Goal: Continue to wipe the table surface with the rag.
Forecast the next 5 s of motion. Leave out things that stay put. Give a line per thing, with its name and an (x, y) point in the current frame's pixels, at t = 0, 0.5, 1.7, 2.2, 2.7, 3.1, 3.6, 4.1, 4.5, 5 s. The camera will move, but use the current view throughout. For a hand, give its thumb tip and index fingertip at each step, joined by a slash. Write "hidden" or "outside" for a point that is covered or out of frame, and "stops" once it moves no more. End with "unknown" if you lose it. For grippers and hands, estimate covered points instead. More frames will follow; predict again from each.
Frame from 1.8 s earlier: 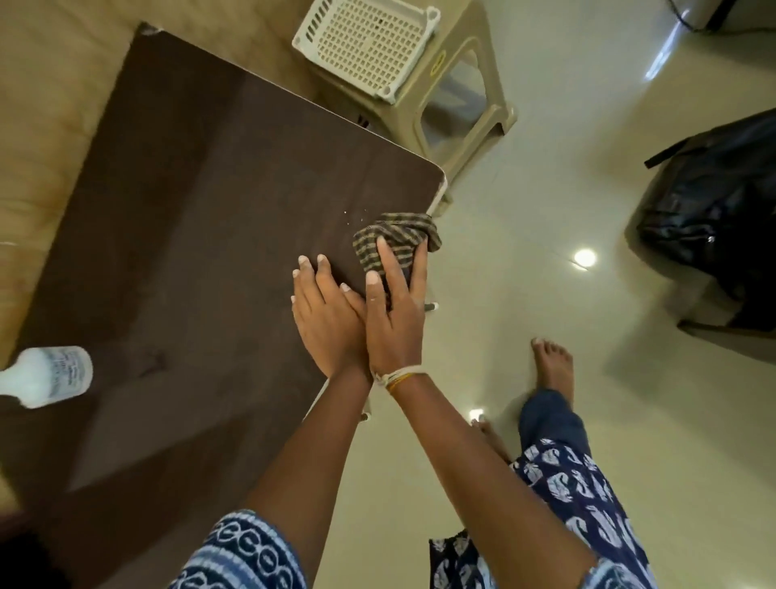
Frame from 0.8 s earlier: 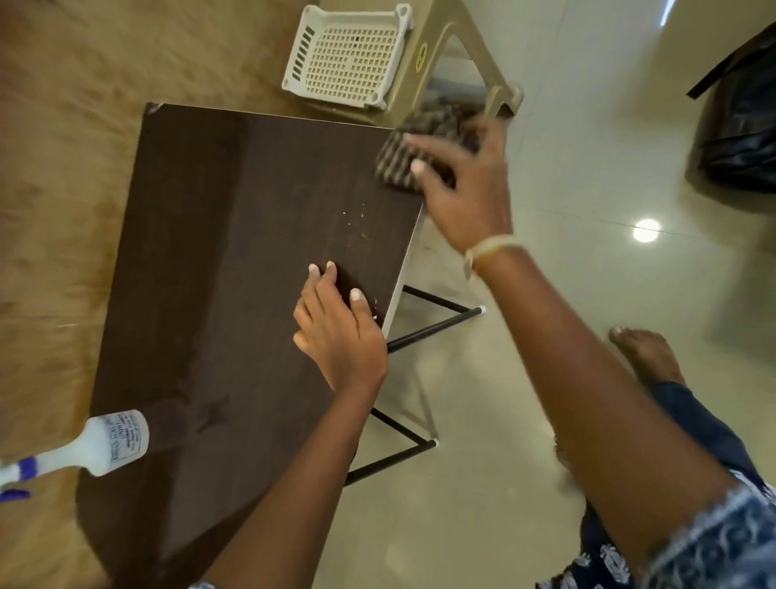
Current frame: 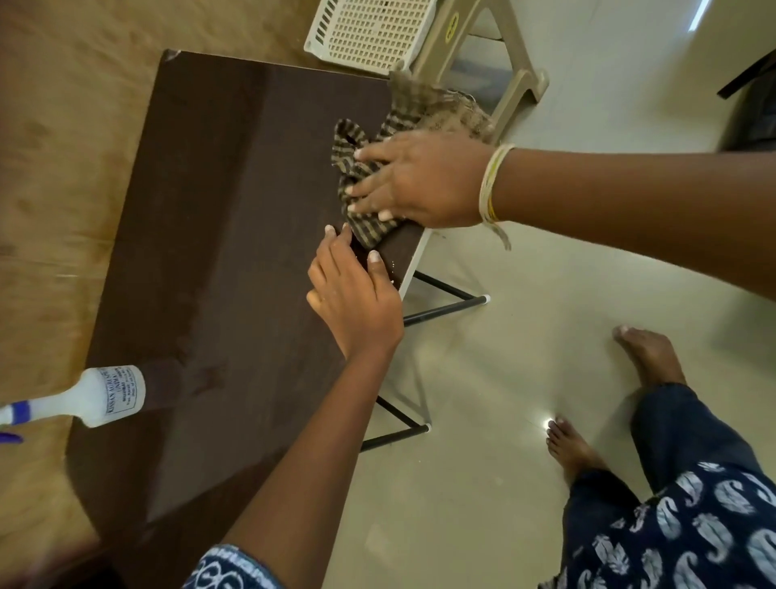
brown checkered rag: (390, 148) (343, 121) (386, 277) (431, 135) (370, 295) (329, 400) (267, 559) outside outside outside
left hand: (370, 256)/(350, 234) (356, 280)/(343, 248) (327, 359)/(323, 321) (326, 356)/(322, 320) (325, 356)/(325, 324) (292, 452)/(289, 416) outside outside outside outside
right hand: (385, 208)/(354, 203) (319, 150)/(308, 126) (386, 309)/(374, 290) (415, 158)/(402, 148) (361, 327)/(350, 315) (323, 426)/(314, 413) (269, 576)/(260, 563) outside outside outside

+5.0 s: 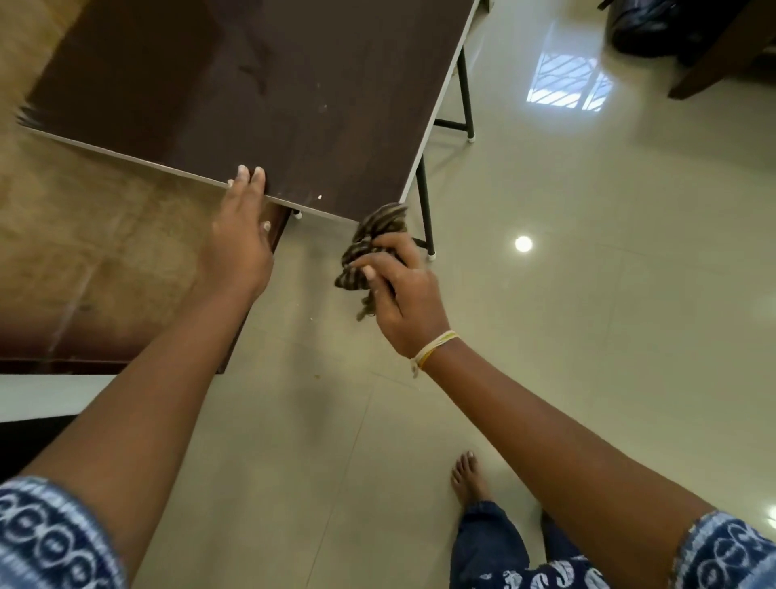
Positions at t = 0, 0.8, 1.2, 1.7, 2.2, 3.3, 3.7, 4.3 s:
brown checkered rag: (370, 249) (297, 200) (359, 215) (330, 194) (229, 157) (55, 110) (37, 113) (57, 64)
left hand: (258, 219)/(253, 166) (253, 247)/(252, 166) (246, 242)/(248, 163) (200, 226)/(204, 168) (90, 155)/(107, 147) (31, 163)/(57, 140) (48, 149)/(74, 139) (41, 157)/(55, 140)
right hand: (372, 267)/(360, 266) (314, 232)/(284, 198) (391, 234)/(354, 230) (341, 225)/(287, 187) (239, 188)/(209, 142) (68, 148)/(24, 98) (4, 125)/(33, 104) (28, 64)/(41, 44)

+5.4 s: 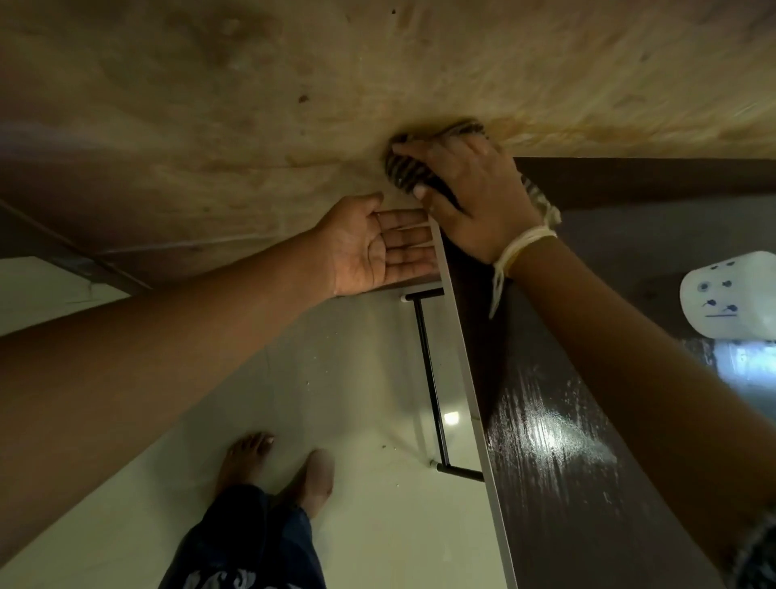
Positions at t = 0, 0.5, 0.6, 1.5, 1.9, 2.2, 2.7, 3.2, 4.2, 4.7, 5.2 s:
brown checkered rag: (439, 170) (480, 281) (465, 248) (526, 467) outside outside outside outside outside outside outside
left hand: (380, 199)/(422, 226) (393, 228)/(433, 267) (397, 218)/(433, 249) (465, 387)/(477, 394) (511, 528)/(513, 529) outside/(528, 579) outside outside outside outside outside
right hand: (419, 187)/(404, 152) (448, 337)/(416, 298) (441, 301)/(417, 261) (481, 525)/(470, 496) outside outside outside outside outside outside outside

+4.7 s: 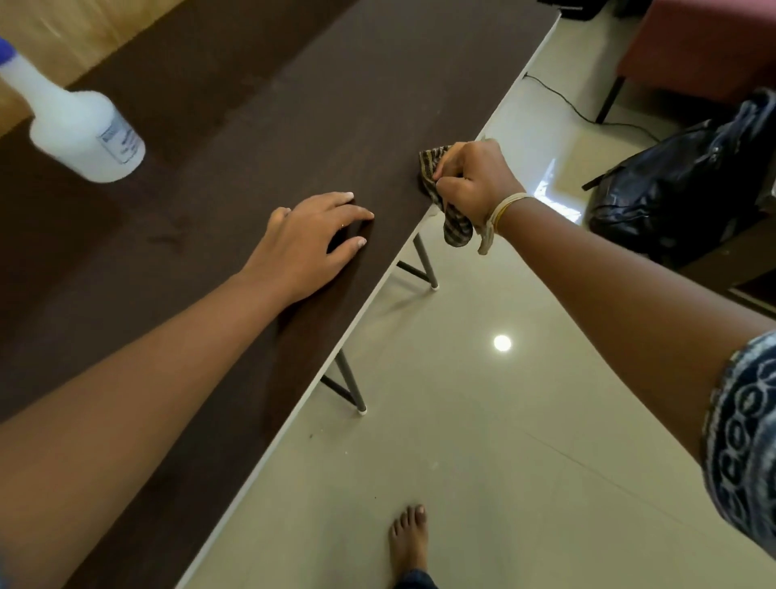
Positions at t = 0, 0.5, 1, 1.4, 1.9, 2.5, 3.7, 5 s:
brown checkered rag: (443, 192) (509, 92) (540, 43) (533, 14) outside (478, 33) (351, 168) hidden
left hand: (362, 230)/(372, 202) (445, 116)/(446, 94) (474, 72)/(456, 54) (474, 72)/(454, 56) outside (449, 9)/(422, 5) (323, 275)/(265, 266) (388, 137)/(382, 139)
right hand: (449, 175)/(444, 190) (509, 81)/(522, 96) (528, 16)/(539, 32) outside outside outside (328, 180)/(301, 148) unknown

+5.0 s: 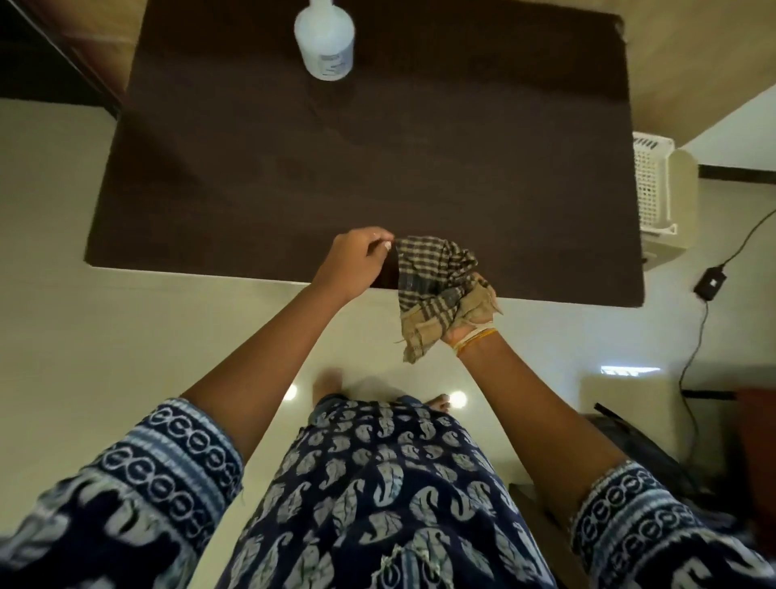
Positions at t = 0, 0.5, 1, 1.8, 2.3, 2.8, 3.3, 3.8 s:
brown checkered rag: hidden hidden (621, 310) (619, 321) (642, 267) (629, 226) (623, 137) (616, 82)
left hand: (395, 242)/(403, 237) (615, 280)/(615, 277) (635, 215)/(642, 220) (615, 209)/(625, 191) (620, 180)/(618, 145) (624, 112)/(612, 85) (612, 86)/(609, 70) (595, 64)/(574, 22)

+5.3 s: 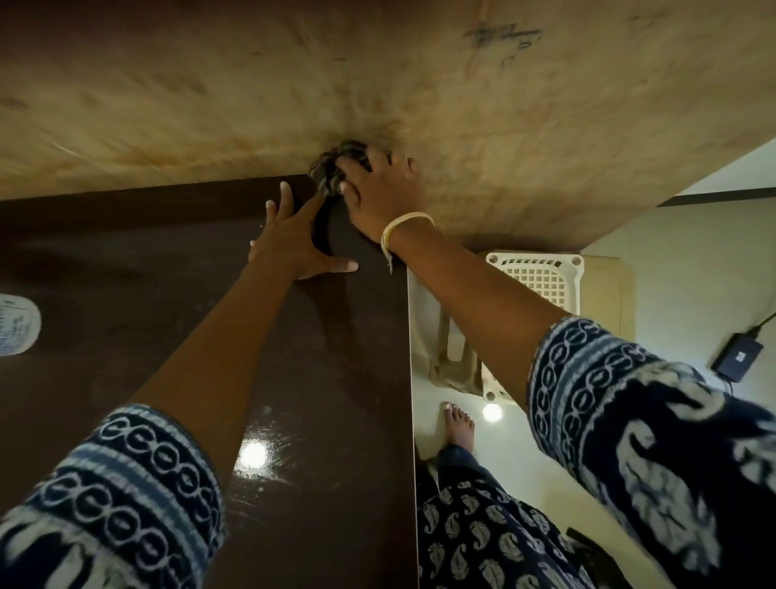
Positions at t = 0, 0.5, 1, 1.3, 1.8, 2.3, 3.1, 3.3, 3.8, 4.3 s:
brown checkered rag: (342, 168) (396, 188) (367, 185) (318, 329) (314, 199) (266, 197) (189, 312) (155, 380) outside outside
left hand: (354, 270)/(322, 189) (356, 269)/(324, 184) (294, 303)/(280, 233) (265, 328)/(240, 249) (212, 342)/(172, 260) (210, 341)/(169, 259) (125, 417)/(102, 360) (101, 466)/(85, 413) outside outside
right hand: (351, 185)/(351, 165) (383, 218)/(398, 188) (356, 223)/(357, 185) (316, 366)/(296, 336) (283, 217)/(297, 181) (275, 224)/(268, 193) (181, 346)/(180, 311) (156, 415)/(148, 381) outside outside

